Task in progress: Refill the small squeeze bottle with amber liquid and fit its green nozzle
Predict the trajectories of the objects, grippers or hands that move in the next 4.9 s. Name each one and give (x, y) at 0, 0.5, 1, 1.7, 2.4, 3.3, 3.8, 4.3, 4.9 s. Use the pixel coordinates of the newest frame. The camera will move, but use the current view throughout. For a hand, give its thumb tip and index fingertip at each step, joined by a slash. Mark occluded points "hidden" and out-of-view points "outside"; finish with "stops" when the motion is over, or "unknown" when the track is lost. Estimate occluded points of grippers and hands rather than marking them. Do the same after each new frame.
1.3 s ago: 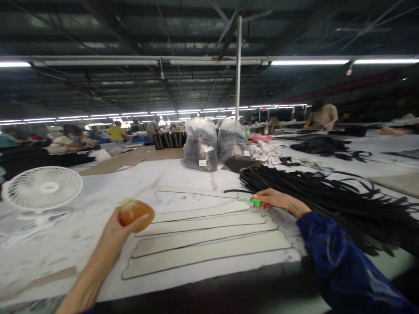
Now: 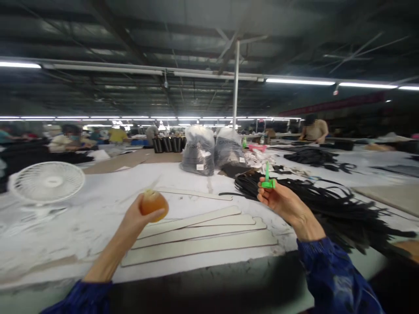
squeeze bottle of amber liquid: (154, 206) (207, 263) (213, 281) (201, 281) (207, 276) (181, 254) (190, 291) (175, 269) (174, 275)
green nozzle cap: (268, 181) (214, 209) (211, 230) (199, 225) (205, 224) (190, 218) (191, 236) (189, 227) (180, 227)
left hand: (165, 208)/(154, 197) (222, 281)/(214, 238) (229, 305)/(227, 248) (205, 298)/(213, 234) (190, 261)/(221, 258) (196, 252)/(180, 237) (170, 267)/(216, 288) (191, 262)/(174, 249) (164, 260)/(187, 240)
right hand: (268, 180)/(259, 180) (216, 210)/(209, 207) (213, 227)/(204, 227) (221, 273)/(195, 223) (210, 225)/(197, 226) (186, 226)/(184, 228) (196, 238)/(182, 234) (185, 234)/(188, 234) (172, 217)/(178, 228)

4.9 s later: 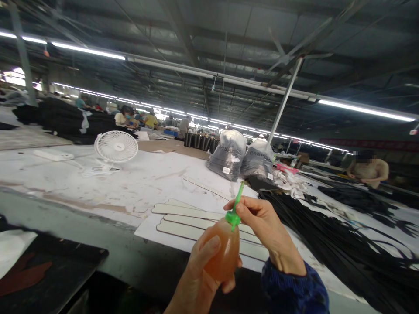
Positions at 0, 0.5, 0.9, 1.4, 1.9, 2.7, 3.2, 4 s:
squeeze bottle of amber liquid: (221, 249) (220, 251) (222, 254) (219, 251) (219, 263) (211, 234) (219, 251) (228, 257)
green nozzle cap: (234, 214) (231, 213) (236, 217) (230, 212) (232, 215) (223, 201) (231, 210) (243, 219)
left hand: (218, 234)/(231, 228) (214, 236)/(228, 227) (219, 243)/(230, 235) (212, 238)/(226, 232) (207, 235)/(245, 263) (227, 237)/(204, 218) (205, 240)/(231, 237) (216, 245)/(243, 249)
right hand: (234, 203)/(227, 214) (229, 198)/(222, 212) (237, 200)/(228, 215) (235, 199)/(221, 208) (253, 215)/(219, 210) (218, 203)/(226, 220) (235, 215)/(220, 212) (255, 222)/(229, 217)

